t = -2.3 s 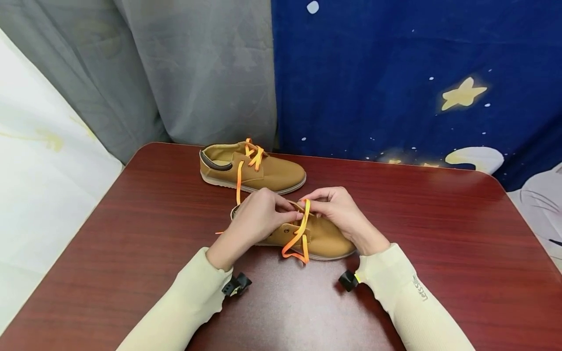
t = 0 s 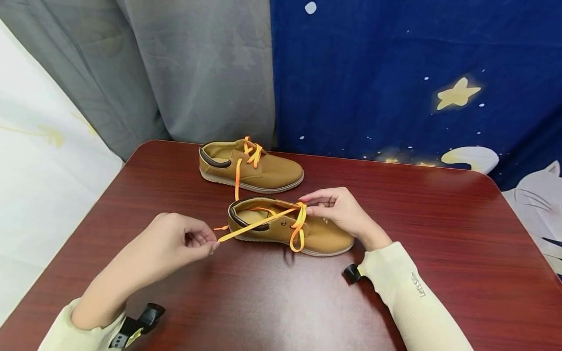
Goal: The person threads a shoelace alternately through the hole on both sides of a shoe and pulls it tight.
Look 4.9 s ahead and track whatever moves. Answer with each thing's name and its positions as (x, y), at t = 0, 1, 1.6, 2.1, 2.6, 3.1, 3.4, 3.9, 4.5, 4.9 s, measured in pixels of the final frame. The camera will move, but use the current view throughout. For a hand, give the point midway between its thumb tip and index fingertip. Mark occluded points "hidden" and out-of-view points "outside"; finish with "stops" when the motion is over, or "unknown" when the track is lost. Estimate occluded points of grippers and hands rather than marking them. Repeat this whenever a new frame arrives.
orange shoelace: (285, 214) (260, 224) (257, 226) (260, 224) (265, 222) (272, 211) (282, 197) stops
left hand: (205, 250) (163, 294) (147, 302) (175, 283) (222, 242) (271, 192) (280, 202) (282, 209) stops
right hand: (298, 207) (299, 206) (299, 207) (299, 206) (299, 207) (298, 207) (286, 221) stops

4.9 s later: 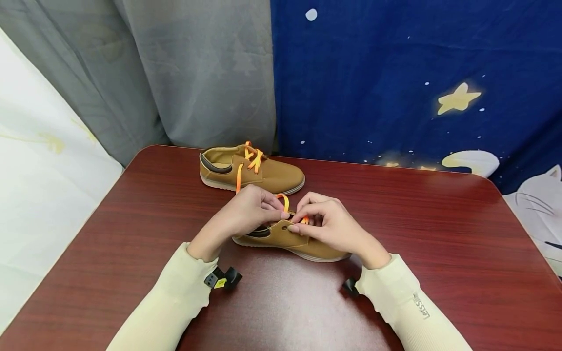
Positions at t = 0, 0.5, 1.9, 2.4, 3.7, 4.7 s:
orange shoelace: (286, 205) (284, 204) (287, 210) (288, 208) (269, 243) (271, 241)
left hand: (280, 216) (279, 218) (282, 232) (283, 229) (185, 312) (255, 241)
right hand: (287, 229) (286, 229) (287, 228) (286, 228) (286, 228) (286, 215)

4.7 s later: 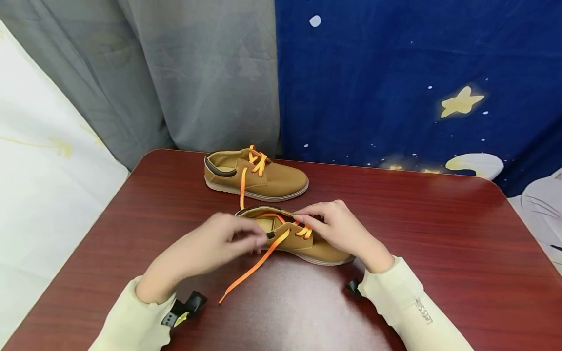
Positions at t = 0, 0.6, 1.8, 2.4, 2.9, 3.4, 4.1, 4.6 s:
orange shoelace: (276, 244) (280, 239) (285, 240) (286, 236) stops
left hand: (260, 243) (273, 226) (274, 225) (277, 198) (284, 202) (286, 226) (288, 221) (279, 209)
right hand: (290, 218) (291, 215) (291, 216) (291, 216) (292, 213) (291, 212) (288, 209) (289, 205)

